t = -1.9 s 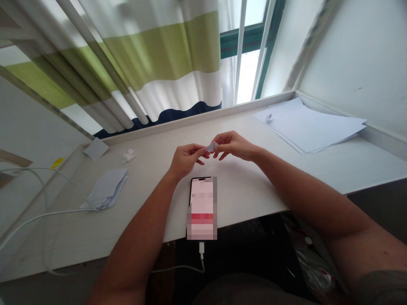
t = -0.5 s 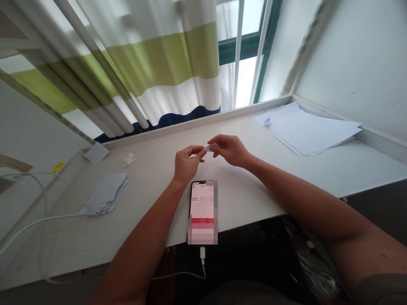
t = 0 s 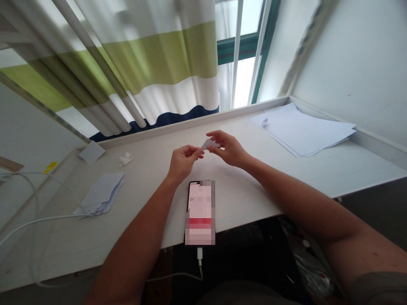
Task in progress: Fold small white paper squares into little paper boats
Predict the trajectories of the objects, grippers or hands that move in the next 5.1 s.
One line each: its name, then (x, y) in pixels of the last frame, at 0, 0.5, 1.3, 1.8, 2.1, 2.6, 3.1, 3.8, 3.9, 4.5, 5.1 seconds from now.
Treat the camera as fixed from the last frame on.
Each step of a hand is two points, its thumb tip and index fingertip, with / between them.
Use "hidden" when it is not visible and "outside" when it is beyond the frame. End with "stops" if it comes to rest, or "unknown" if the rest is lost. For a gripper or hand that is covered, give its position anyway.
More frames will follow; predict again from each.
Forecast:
small folded white paper: (209, 145) (202, 138) (203, 140) (205, 144) (202, 151) (205, 150) (201, 154) stops
left hand: (205, 150)/(203, 151) (200, 143)/(196, 146) (201, 144)/(198, 148) (207, 149)/(205, 154) (206, 146)/(205, 149) (205, 148)/(204, 152) (205, 151)/(203, 155) (206, 151)/(205, 154) (206, 151)/(206, 154) (208, 151)/(207, 155) (209, 154)/(207, 154)
right hand: (206, 148)/(206, 140) (210, 141)/(209, 138) (208, 140)/(210, 143) (206, 142)/(213, 138) (205, 148)/(207, 147) (205, 143)/(208, 150) (204, 151)/(206, 154) (203, 155)/(203, 155) (203, 152)/(204, 155) (201, 148)/(208, 152) (208, 152)/(211, 155)

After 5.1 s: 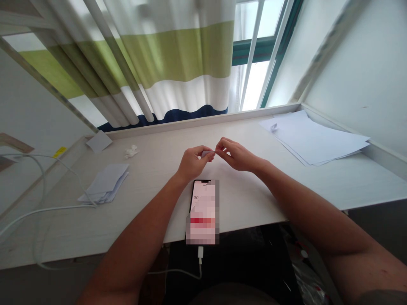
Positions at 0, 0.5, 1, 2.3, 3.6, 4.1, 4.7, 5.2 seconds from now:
left hand: (216, 153)/(214, 153) (216, 151)/(210, 147) (217, 150)/(213, 141) (213, 148)/(206, 139) (222, 153)/(216, 155) (216, 148)/(215, 153) (217, 147)/(219, 151) (215, 145)/(210, 147)
right hand: (215, 151)/(218, 154) (214, 145)/(217, 147) (214, 146)/(212, 144) (208, 152)/(209, 148) (215, 144)/(218, 149) (212, 156)/(209, 150) (213, 147)/(216, 151) (213, 146)/(215, 147)

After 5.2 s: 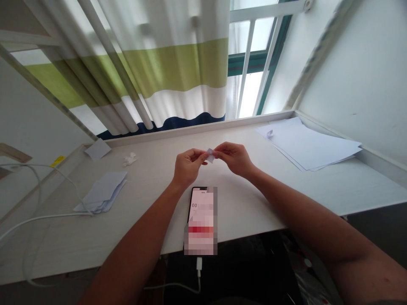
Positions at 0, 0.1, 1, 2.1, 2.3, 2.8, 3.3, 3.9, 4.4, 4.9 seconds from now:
left hand: (213, 153)/(209, 155) (212, 152)/(208, 154) (214, 156)/(209, 159) (212, 156)/(213, 154) (212, 156)/(213, 155) (213, 157)/(212, 155) (214, 156)/(213, 154) (213, 153)/(210, 155) (218, 160)/(216, 160) (216, 159)/(216, 157)

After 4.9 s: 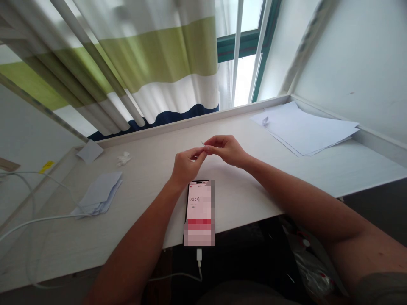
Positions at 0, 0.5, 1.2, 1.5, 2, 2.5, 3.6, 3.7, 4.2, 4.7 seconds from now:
left hand: (209, 152)/(210, 150) (206, 146)/(205, 150) (207, 147)/(206, 148) (210, 152)/(208, 145) (211, 151)/(207, 145) (208, 151)/(207, 148) (208, 147)/(201, 144) (210, 148)/(200, 142) (206, 146)/(203, 147) (205, 146)/(203, 146)

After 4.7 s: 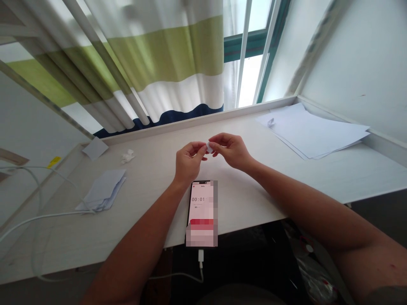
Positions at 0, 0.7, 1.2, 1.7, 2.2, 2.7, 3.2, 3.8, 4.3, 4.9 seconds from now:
left hand: (210, 146)/(207, 146) (215, 151)/(212, 148) (218, 154)/(214, 153) (211, 154)/(212, 151) (208, 151)/(212, 149) (214, 150)/(211, 151) (210, 144)/(207, 148) (211, 148)/(209, 148) (212, 149)/(206, 139) (210, 147)/(202, 150)
right hand: (207, 144)/(209, 144) (205, 148)/(209, 146) (205, 148)/(210, 150) (208, 145)/(210, 151) (206, 146)/(209, 147) (208, 148)/(208, 150) (207, 143)/(210, 147) (205, 145)/(212, 147) (211, 138)/(217, 141) (213, 139)/(216, 141)

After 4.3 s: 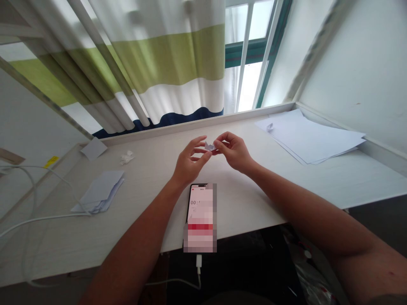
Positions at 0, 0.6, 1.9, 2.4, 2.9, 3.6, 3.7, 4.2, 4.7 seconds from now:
small folded white paper: (210, 147) (208, 148) (209, 150) (211, 152) (210, 149) (212, 154) (212, 154) (210, 156) (210, 158)
left hand: (212, 152)/(207, 142) (211, 150)/(202, 152) (212, 152)/(206, 149) (213, 154)/(209, 155) (209, 152)/(208, 155) (213, 155)/(211, 152) (215, 157)/(213, 155) (213, 155)/(207, 159) (213, 156)/(211, 159)
right hand: (211, 141)/(217, 144) (213, 142)/(216, 144) (209, 151)/(210, 145) (206, 156)/(212, 159) (207, 148)/(209, 152) (211, 155)/(207, 150) (210, 156)/(206, 153) (210, 157)/(206, 154) (210, 153)/(209, 155)

